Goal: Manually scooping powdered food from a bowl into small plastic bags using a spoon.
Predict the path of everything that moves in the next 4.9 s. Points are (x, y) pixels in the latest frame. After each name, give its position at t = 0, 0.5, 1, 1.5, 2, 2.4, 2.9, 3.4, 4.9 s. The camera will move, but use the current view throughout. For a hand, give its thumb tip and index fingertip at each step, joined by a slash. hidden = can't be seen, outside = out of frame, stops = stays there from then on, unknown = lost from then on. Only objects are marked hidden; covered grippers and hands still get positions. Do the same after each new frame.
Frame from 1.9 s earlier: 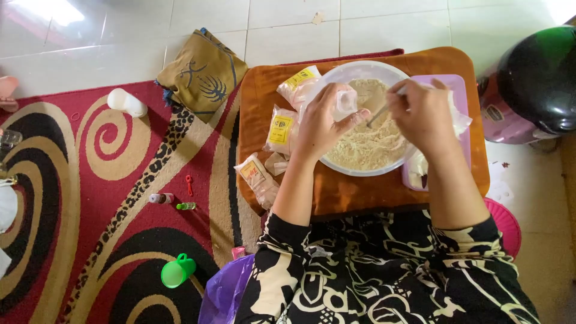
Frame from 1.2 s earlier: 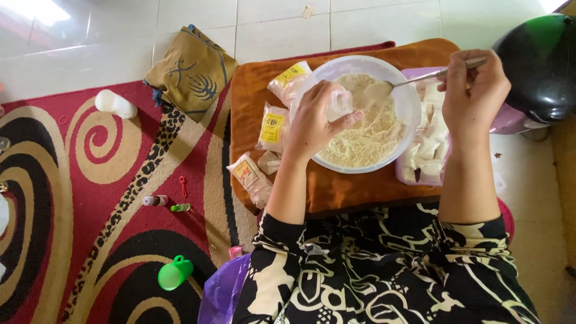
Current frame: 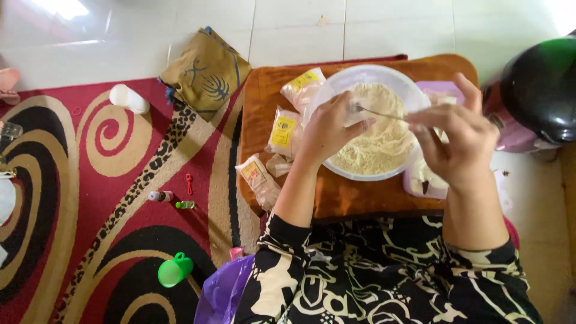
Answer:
metal spoon: (396, 117) (396, 112) (435, 101) (441, 103) (444, 102) (450, 82) (435, 103) (414, 102) (452, 92)
small clear plastic bag: (354, 112) (341, 101) (343, 103) (344, 102) (346, 103) (351, 106) (342, 102) (333, 98) (350, 105)
left hand: (372, 122)/(355, 102) (364, 106)/(346, 95) (366, 109)/(349, 99) (366, 109)/(348, 98) (367, 111)/(350, 102) (364, 120)/(350, 88) (364, 108)/(349, 102) (357, 100)/(343, 94) (366, 117)/(346, 86)
right hand: (416, 119)/(413, 125) (407, 101)/(406, 103) (468, 88)/(464, 92) (480, 89)/(473, 94) (482, 86)/(476, 94) (509, 62)/(498, 68) (495, 115)/(470, 118) (438, 78)/(434, 87) (495, 72)/(487, 78)

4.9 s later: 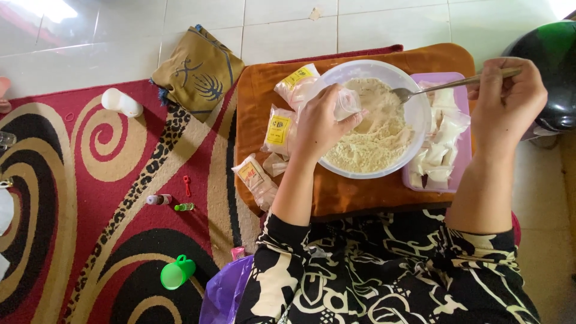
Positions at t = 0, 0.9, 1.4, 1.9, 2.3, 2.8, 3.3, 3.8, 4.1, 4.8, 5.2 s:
metal spoon: (450, 85) (416, 109) (369, 96) (402, 113) (386, 111) (358, 117) (369, 123) (399, 140) (411, 107) (427, 95) (432, 92)
small clear plastic bag: (346, 103) (350, 106) (333, 95) (329, 95) (326, 94) (321, 92) (321, 93) (322, 93) (324, 94) (335, 98) (343, 103)
left hand: (362, 115)/(341, 83) (370, 113)/(349, 106) (359, 100)/(341, 86) (351, 98)/(337, 91) (349, 98)/(336, 93) (343, 94)/(334, 90) (346, 95)/(335, 88) (345, 95)/(336, 89) (346, 97)/(337, 90) (359, 103)/(341, 98) (365, 114)/(343, 86)
right hand: (494, 63)/(486, 69) (456, 119)/(443, 124) (368, 92)/(364, 92) (445, 97)/(434, 104) (401, 103)/(396, 106) (365, 112)/(364, 115) (390, 114)/(384, 120) (419, 130)/(420, 136) (440, 99)/(435, 102) (472, 80)/(457, 85) (487, 74)/(471, 76)

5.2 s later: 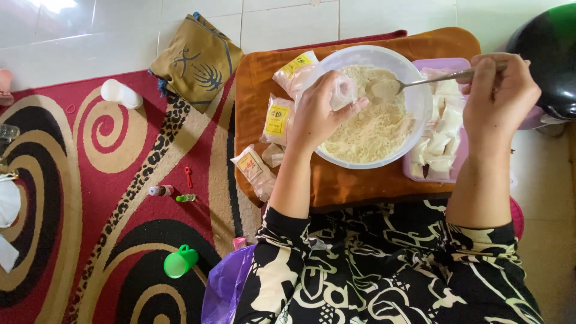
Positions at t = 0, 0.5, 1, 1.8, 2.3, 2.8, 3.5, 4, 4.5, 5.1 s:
metal spoon: (436, 79) (443, 75) (430, 74) (394, 94) (409, 71) (402, 98) (356, 109) (374, 112) (368, 114) (392, 100)
small clear plastic bag: (342, 92) (349, 94) (352, 95) (332, 79) (330, 80) (325, 80) (323, 81) (324, 79) (324, 80) (329, 82)
left hand: (364, 103)/(342, 74) (369, 107)/(348, 77) (359, 113)/(350, 85) (351, 85)/(345, 68) (352, 83)/(339, 79) (346, 79)/(338, 77) (346, 83)/(335, 74) (346, 83)/(332, 78) (348, 83)/(333, 81) (352, 87)/(336, 80)
right hand: (494, 59)/(477, 62) (503, 56)/(483, 60) (502, 51)/(478, 58) (403, 82)/(397, 89) (406, 67)/(407, 70) (419, 88)/(416, 91) (364, 103)/(364, 111) (387, 105)/(386, 114) (379, 115)/(378, 118) (403, 93)/(401, 93)

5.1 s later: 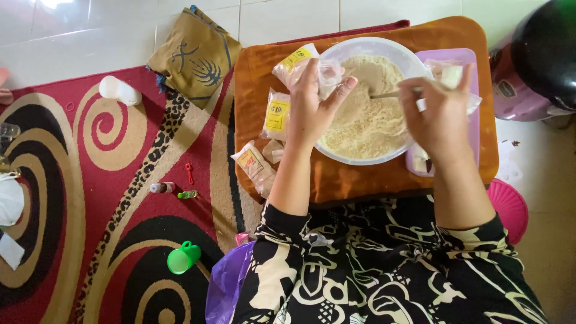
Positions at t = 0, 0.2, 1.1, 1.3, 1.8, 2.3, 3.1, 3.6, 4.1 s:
metal spoon: (394, 95) (427, 82) (446, 75) (446, 74) (457, 67) (401, 100) (416, 97) (444, 82) (447, 81)
small clear plastic bag: (328, 77) (336, 78) (344, 84) (346, 84) (356, 90) (346, 88) (335, 79) (338, 80) (345, 82)
left hand: (352, 82)/(336, 75) (359, 86)/(336, 79) (366, 96)/(344, 70) (366, 95)/(346, 69) (374, 106)/(350, 72) (365, 92)/(354, 84) (357, 86)/(336, 78) (361, 90)/(336, 79) (366, 95)/(340, 63)
right hand: (405, 87)/(403, 87) (463, 69)/(451, 72) (495, 62)/(486, 64) (496, 59)/(485, 62) (523, 47)/(508, 50) (431, 113)/(424, 112) (449, 83)/(442, 83) (493, 73)/(480, 72) (502, 69)/(489, 67)

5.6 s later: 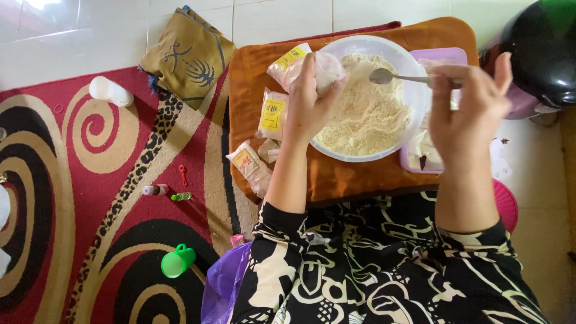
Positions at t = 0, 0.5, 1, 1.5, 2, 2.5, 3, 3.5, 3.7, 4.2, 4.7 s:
metal spoon: (419, 79) (413, 86) (434, 82) (440, 80) (440, 80) (448, 76) (394, 99) (436, 72) (413, 77) (387, 105) (402, 96)
small clear plastic bag: (328, 72) (330, 75) (334, 76) (333, 77) (335, 77) (342, 80) (349, 84) (340, 76) stops
left hand: (346, 77)/(327, 61) (352, 87)/(322, 55) (354, 88)/(325, 56) (355, 89)/(328, 58) (355, 90)/(327, 58) (362, 95)/(339, 58) (367, 98)/(350, 67) (359, 86)/(340, 84) (358, 87)/(332, 62) (358, 89)/(328, 59) (359, 90)/(327, 58)
right hand: (441, 69)/(438, 74) (448, 72)/(439, 77) (479, 67)/(470, 69) (487, 64)/(477, 66) (494, 66)/(483, 65) (507, 62)/(492, 62) (422, 94)/(413, 105) (489, 74)/(470, 80) (420, 76)/(414, 78) (408, 89)/(404, 95) (422, 85)/(416, 87)

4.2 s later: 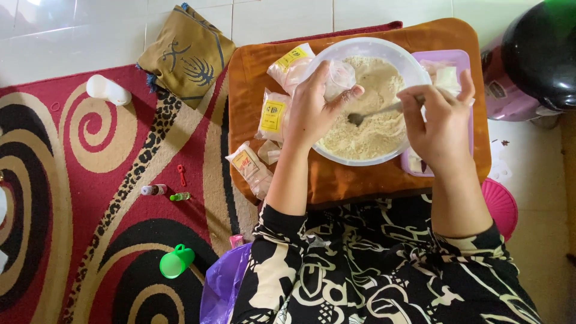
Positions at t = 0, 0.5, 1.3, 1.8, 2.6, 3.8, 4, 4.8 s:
metal spoon: (389, 108) (404, 99) (446, 79) (455, 71) (386, 102) (366, 95) (394, 101) (403, 132)
small clear plastic bag: (339, 78) (341, 78) (343, 80) (345, 80) (350, 84) (322, 74) stops
left hand: (360, 92)/(330, 62) (361, 94)/(329, 60) (362, 94)/(331, 60) (364, 95)/(334, 60) (366, 97)/(347, 88) (345, 78)/(327, 72) (340, 77)/(324, 77) (343, 77)/(323, 82)
right hand: (410, 92)/(406, 99) (425, 88)/(419, 90) (505, 64)/(491, 63) (518, 57)/(500, 56) (412, 102)/(403, 109) (369, 94)/(370, 107) (405, 99)/(406, 103) (433, 114)/(439, 127)

